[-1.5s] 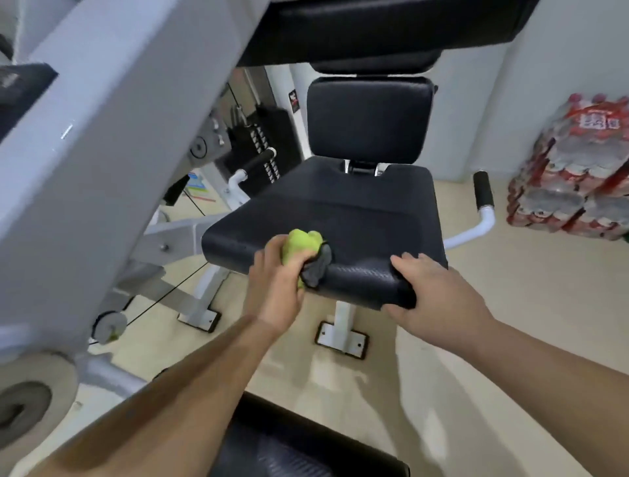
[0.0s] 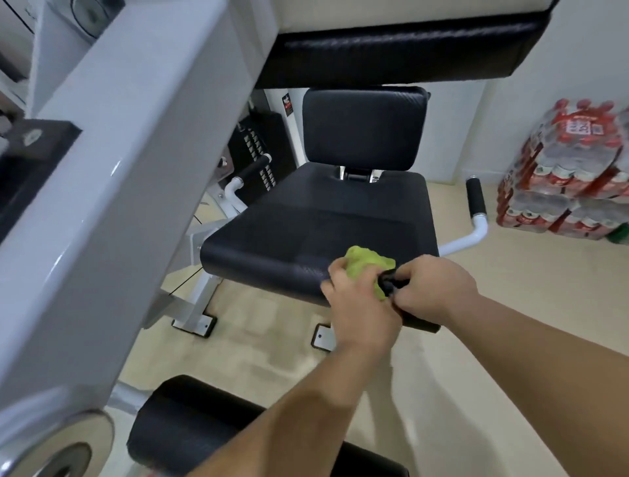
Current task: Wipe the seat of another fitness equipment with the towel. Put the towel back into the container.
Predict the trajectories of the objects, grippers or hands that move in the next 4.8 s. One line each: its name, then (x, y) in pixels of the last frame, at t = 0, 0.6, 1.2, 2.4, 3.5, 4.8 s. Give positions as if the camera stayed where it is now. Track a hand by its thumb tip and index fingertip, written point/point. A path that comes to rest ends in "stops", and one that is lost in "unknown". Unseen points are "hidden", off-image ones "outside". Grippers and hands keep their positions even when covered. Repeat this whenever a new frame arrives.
green towel with black trim: (371, 269) outside hidden outside outside (67, 446)
left hand: (383, 299)/(390, 270) outside unknown
right hand: (397, 291)/(402, 300) outside unknown

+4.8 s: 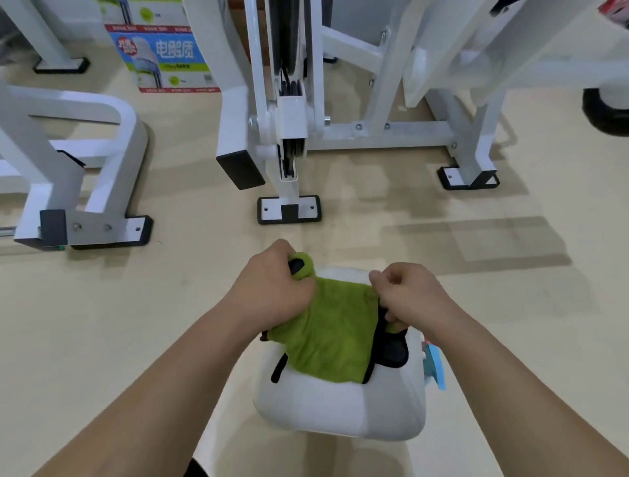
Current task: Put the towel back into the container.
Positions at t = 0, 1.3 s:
green towel with black trim: (332, 325) (366, 333)
left hand: (309, 275)/(298, 269) (362, 348)/(360, 336)
right hand: (372, 271)/(378, 290) (392, 313)/(398, 293)

